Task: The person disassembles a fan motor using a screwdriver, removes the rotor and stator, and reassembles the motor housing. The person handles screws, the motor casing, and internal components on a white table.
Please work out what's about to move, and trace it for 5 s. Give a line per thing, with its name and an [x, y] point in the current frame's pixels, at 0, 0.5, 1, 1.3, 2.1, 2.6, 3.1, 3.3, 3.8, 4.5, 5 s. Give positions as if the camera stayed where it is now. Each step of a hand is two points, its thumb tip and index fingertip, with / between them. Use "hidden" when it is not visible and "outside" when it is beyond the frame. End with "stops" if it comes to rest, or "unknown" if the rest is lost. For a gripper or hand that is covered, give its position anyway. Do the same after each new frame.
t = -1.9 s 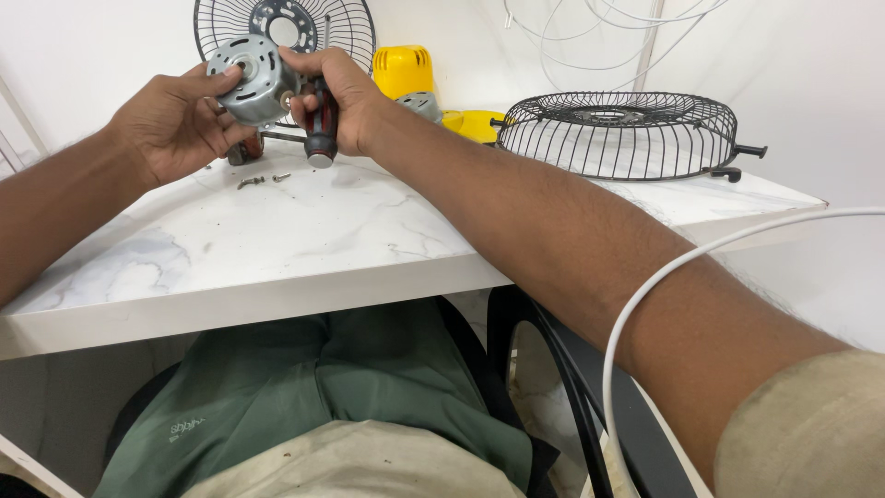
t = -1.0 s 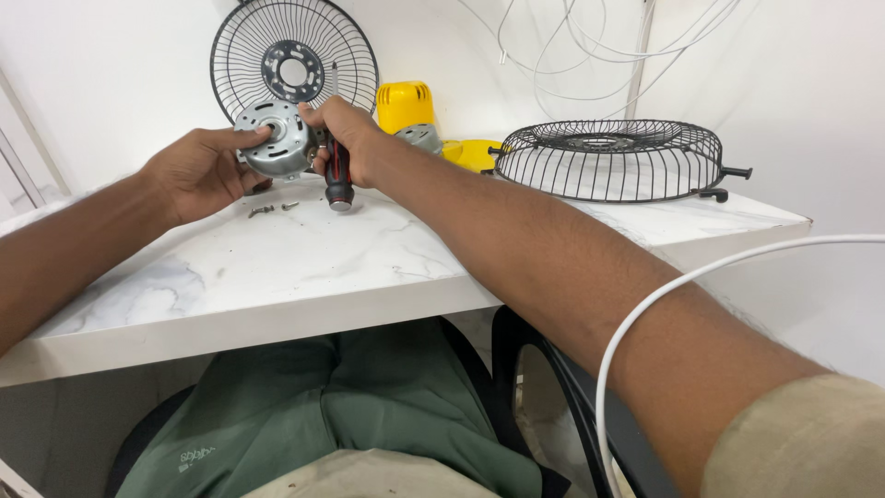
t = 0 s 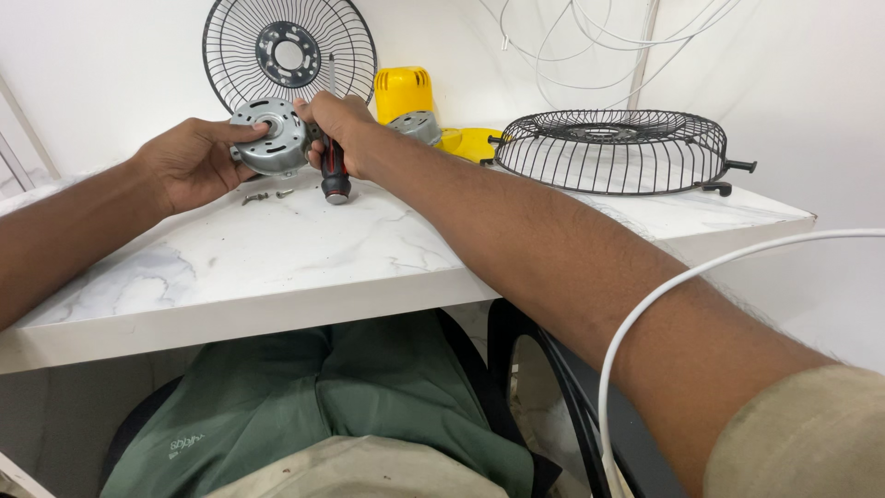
gray metal motor end cover: [270, 137] [260, 124] [260, 126] [264, 129] [266, 92] [293, 73] [274, 96] [273, 101] [277, 117] [265, 129] [283, 96]
red and black screwdriver: [333, 160] [329, 155] [332, 158] [335, 158] [339, 143] [349, 130] [340, 142] [340, 143] [336, 150] [328, 161] [321, 157]
small metal retaining ring: hidden hidden hidden hidden hidden [243, 115] hidden hidden hidden hidden [241, 91]
left hand: [263, 126]/[272, 124] [242, 111]/[251, 112] [240, 107]/[246, 107] [245, 107]/[251, 108] [212, 85]/[253, 98] [240, 109]/[251, 109] [247, 110]/[255, 110] [243, 104]/[260, 107] [250, 121]/[262, 125] [244, 100]/[254, 102] [235, 87]/[237, 88]
right hand: [294, 102]/[308, 122] [281, 89]/[301, 109] [262, 90]/[291, 120] [268, 95]/[297, 119] [290, 59]/[307, 91] [326, 47]/[331, 80] [312, 72]/[313, 89] [311, 80]/[316, 98] [307, 65]/[313, 113] [267, 91]/[265, 115] [280, 53]/[290, 109]

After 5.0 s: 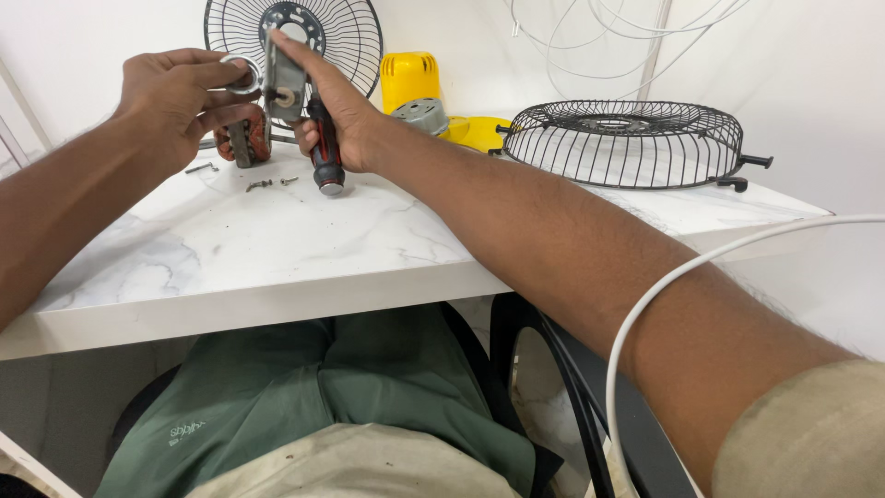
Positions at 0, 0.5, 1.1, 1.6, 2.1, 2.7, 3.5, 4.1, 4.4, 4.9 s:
gray metal motor end cover: [283, 80] [280, 72] [293, 68] [299, 66] [293, 64] [297, 72] [305, 80] [305, 75] stops
small metal retaining ring: [241, 75] [241, 84] [272, 88] [273, 92] [270, 88] hidden hidden hidden hidden hidden
left hand: [234, 70]/[236, 71] [244, 86]/[239, 64] [274, 95]/[269, 64] [278, 103]/[277, 82] [279, 96]/[280, 90] [287, 81]/[289, 78] [287, 106]/[297, 72] [290, 100]/[292, 75] [292, 93]/[294, 65] [297, 92]/[303, 61]
right hand: [281, 34]/[291, 94] [284, 28]/[290, 90] [304, 22]/[288, 84] [313, 24]/[295, 89] [305, 22]/[302, 90] [307, 23]/[300, 99] [305, 29]/[314, 95] [304, 32]/[310, 98] [309, 27]/[310, 97] [319, 20]/[308, 104]

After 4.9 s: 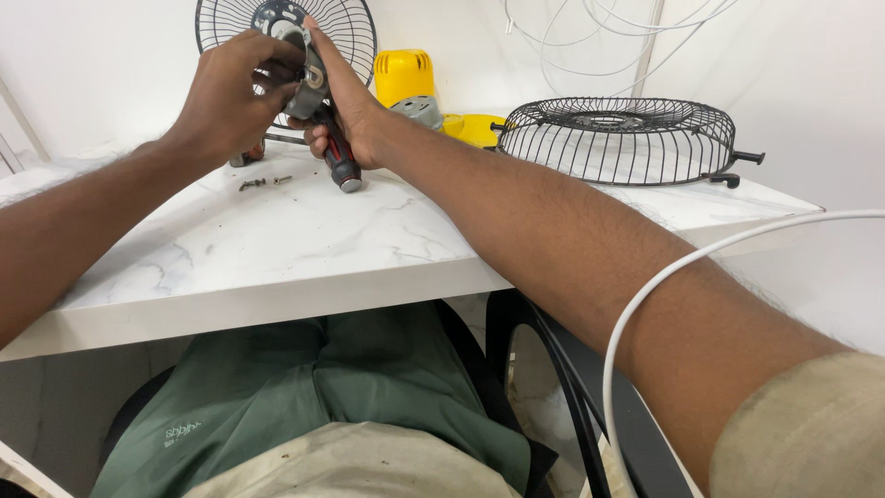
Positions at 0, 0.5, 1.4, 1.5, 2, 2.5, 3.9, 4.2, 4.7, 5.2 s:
gray metal motor end cover: [307, 72] [307, 83] [293, 104] [291, 107] [314, 144] [320, 148] [323, 150] [322, 145] stops
red and black screwdriver: [336, 145] [339, 143] [353, 143] [355, 143] [383, 124] [360, 119] [320, 102] [343, 95] [314, 52] [317, 45]
left hand: [294, 92]/[300, 61] [290, 92]/[300, 83] [276, 85]/[279, 91] [279, 87]/[281, 96] [307, 123]/[293, 128] [316, 124]/[311, 143] [315, 123]/[311, 137] [317, 122]/[311, 130] [319, 117]/[320, 124] [314, 120]/[312, 130]
right hand: [317, 20]/[306, 104] [311, 29]/[316, 103] [325, 93]/[325, 106] [324, 96]/[324, 106] [348, 7]/[351, 39] [326, 8]/[331, 34] [307, 6]/[308, 33] outside/[330, 19] [322, 75]/[337, 71] [313, 61]/[331, 42]

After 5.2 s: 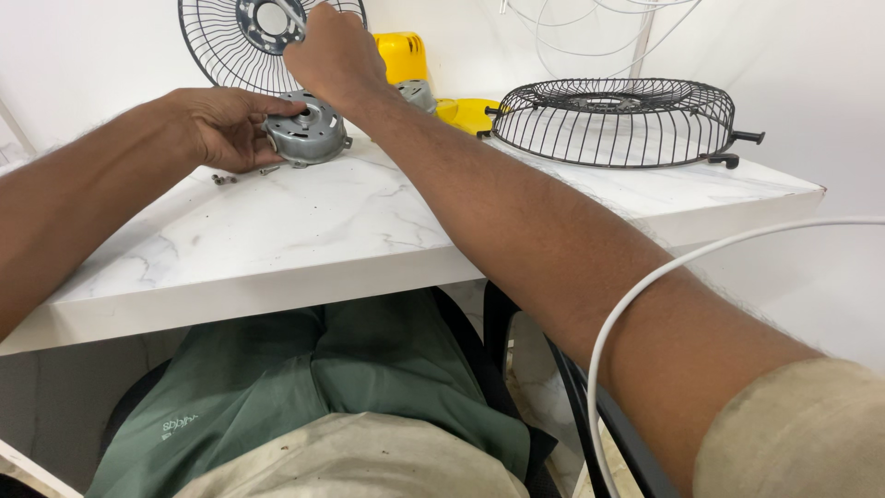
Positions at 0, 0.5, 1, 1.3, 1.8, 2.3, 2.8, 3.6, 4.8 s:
red and black screwdriver: [300, 28] [303, 52] [305, 73] [302, 63] [295, 74] [300, 86] [294, 90] [313, 90] [297, 70]
right hand: [296, 45]/[315, 25] [293, 4]/[309, 17] outside/[292, 16] outside/[300, 5] outside outside/[286, 5] outside/[285, 2] outside/[309, 30] outside/[290, 5]

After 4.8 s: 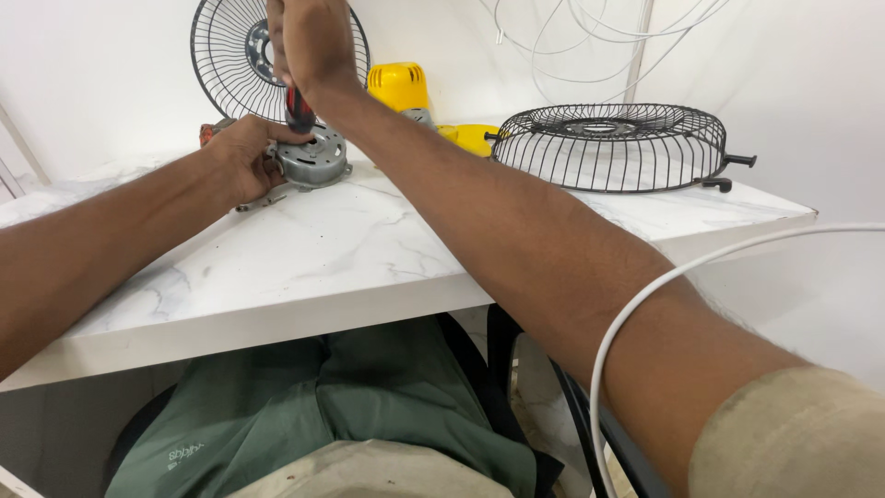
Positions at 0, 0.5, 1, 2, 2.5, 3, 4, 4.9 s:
gray metal motor end cover: [311, 156] [304, 165] [303, 160] [300, 159] [305, 161] [306, 160] [304, 160] [299, 123]
red and black screwdriver: [297, 97] [298, 129] [288, 89] [299, 75] [305, 106] [303, 117] [314, 96] [389, 146]
left hand: [302, 139]/[296, 137] [294, 140]/[291, 140] [296, 141]/[289, 142] [295, 142]/[289, 142] [297, 141]/[295, 142] [297, 138]/[292, 138] [295, 140]/[292, 141] [310, 148]/[287, 100]
right hand: outside/[291, 36] outside/[280, 41] outside/[275, 31] outside/[297, 16] [291, 2]/[300, 34] [284, 14]/[275, 24] outside/[308, 4] [310, 79]/[337, 120]

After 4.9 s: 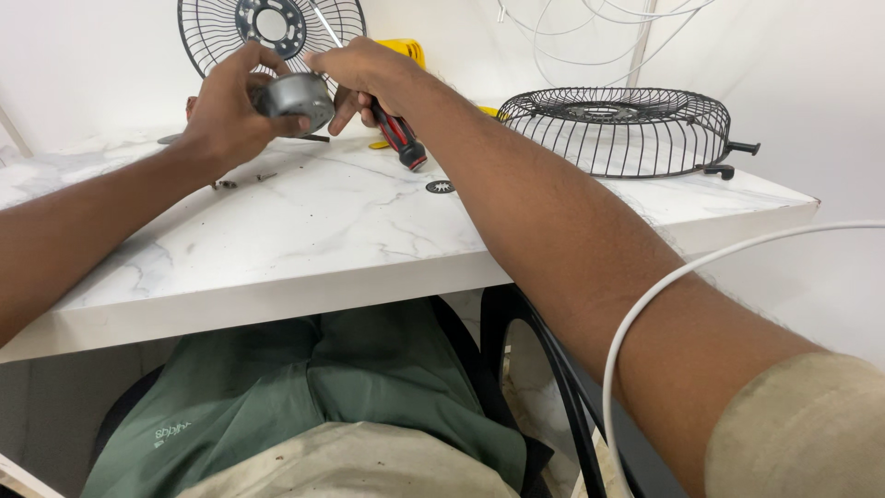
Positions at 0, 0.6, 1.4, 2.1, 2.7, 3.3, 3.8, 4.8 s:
gray metal motor end cover: [296, 102] [312, 147] [302, 156] [302, 133] [294, 128] [290, 142] [296, 146] [282, 158]
red and black screwdriver: [390, 125] [383, 147] [344, 163] stops
left hand: [306, 128]/[283, 78] [264, 100]/[265, 88] [300, 146]/[316, 140] [292, 140]/[294, 124] [284, 139]/[272, 123] [286, 129]/[258, 143] [282, 139]/[289, 124] [239, 123]/[241, 119]
right hand: [308, 56]/[335, 100] [362, 115]/[365, 93] [334, 127]/[337, 113] [309, 80]/[322, 67] [303, 82]/[312, 78] [300, 101]/[319, 105] [305, 102]/[321, 98] [288, 132]/[273, 127]

